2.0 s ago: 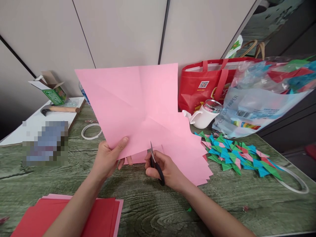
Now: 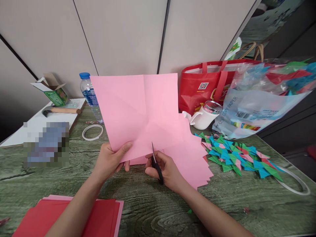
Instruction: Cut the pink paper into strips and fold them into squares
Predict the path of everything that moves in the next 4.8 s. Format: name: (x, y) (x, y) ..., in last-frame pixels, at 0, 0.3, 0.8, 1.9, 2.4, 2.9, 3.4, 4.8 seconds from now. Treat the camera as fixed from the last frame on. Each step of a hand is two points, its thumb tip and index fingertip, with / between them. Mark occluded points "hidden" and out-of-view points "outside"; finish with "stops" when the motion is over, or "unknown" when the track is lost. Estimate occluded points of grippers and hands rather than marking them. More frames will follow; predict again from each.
creased pink paper sheet: (142, 117) (141, 117) (140, 118) (147, 120) (146, 120) (145, 120) (147, 118) (142, 127)
left hand: (132, 145)/(128, 163) (132, 144)/(127, 163) (132, 144)/(128, 163) (135, 148)/(128, 168) (135, 148)/(129, 169) (135, 147)/(129, 168) (136, 149)/(132, 162) (127, 141)/(126, 145)
right hand: (144, 171)/(147, 160) (145, 170)/(147, 161) (146, 167)/(148, 164) (146, 167)/(151, 165) (146, 166)/(151, 165) (146, 166)/(150, 165) (147, 165)/(151, 164) (151, 174)/(152, 167)

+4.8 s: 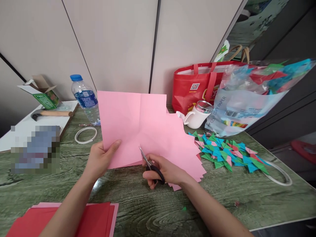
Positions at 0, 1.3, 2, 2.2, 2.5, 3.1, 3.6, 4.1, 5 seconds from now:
creased pink paper sheet: (136, 128) (141, 132) (140, 131) (140, 131) (140, 131) (140, 131) (146, 135) (145, 136) (144, 138)
left hand: (121, 143)/(120, 147) (130, 148)/(127, 150) (130, 149)/(125, 156) (129, 150)/(125, 157) (129, 151)/(125, 158) (130, 151)/(125, 158) (133, 152)/(130, 158) (133, 152)/(129, 157) (134, 152)/(130, 155)
right hand: (144, 175)/(146, 168) (140, 173)/(139, 158) (140, 175)/(140, 158) (140, 173)/(142, 160) (139, 175)/(141, 160) (139, 174)/(143, 165) (142, 168)/(145, 156) stops

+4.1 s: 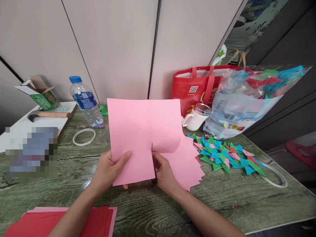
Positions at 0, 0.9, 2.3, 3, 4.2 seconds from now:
left hand: (132, 155)/(129, 160) (134, 155)/(129, 158) (136, 154)/(132, 158) (139, 157)/(136, 161) (138, 155)/(134, 159)
right hand: (141, 171)/(143, 159) (142, 170)/(143, 161) (144, 165)/(143, 160) (146, 164)/(146, 156) (144, 166)/(146, 156)

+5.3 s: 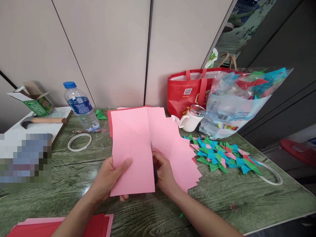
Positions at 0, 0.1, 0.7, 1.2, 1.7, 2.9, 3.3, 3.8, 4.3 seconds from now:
creased pink paper sheet: (143, 148) (143, 148) (143, 148) (143, 148) (143, 148) (133, 155) (135, 158) stops
black-handled scissors: (154, 166) (154, 166) (154, 166) (154, 166) (154, 165) (147, 167) (149, 167) stops
left hand: (134, 161)/(132, 165) (134, 161)/(132, 165) (135, 161)/(133, 166) (136, 161)/(133, 167) (135, 161)/(135, 166) (125, 155)/(124, 156) (124, 156)/(124, 160) stops
right hand: (142, 169)/(143, 159) (142, 168)/(143, 160) (142, 168)/(144, 160) (142, 167)/(144, 161) (142, 167)/(145, 162) (136, 174)/(138, 161) (136, 176)/(138, 165) stops

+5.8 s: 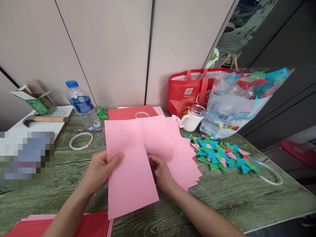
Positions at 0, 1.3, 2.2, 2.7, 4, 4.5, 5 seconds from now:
creased pink paper sheet: (137, 157) (140, 158) (139, 161) (139, 162) (139, 162) (139, 162) (140, 166)
left hand: (124, 155)/(124, 159) (126, 160)/(122, 168) (127, 159)/(125, 165) (127, 159)/(126, 165) (128, 160)/(126, 164) (128, 160)/(126, 165) (131, 163)/(129, 168)
right hand: (138, 172)/(141, 166) (140, 169)/(143, 157) (141, 170)/(145, 164) (142, 170)/(146, 164) (142, 168)/(145, 164) (143, 167)/(145, 164) (144, 166)/(145, 159)

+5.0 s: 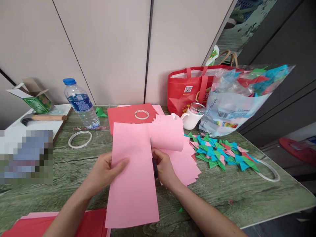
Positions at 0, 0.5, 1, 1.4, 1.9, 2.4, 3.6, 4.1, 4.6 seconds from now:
left hand: (130, 161)/(128, 166) (130, 160)/(127, 165) (130, 161)/(128, 165) (130, 160)/(128, 166) (125, 156)/(128, 154) (129, 157)/(127, 165) (130, 157)/(129, 165) stops

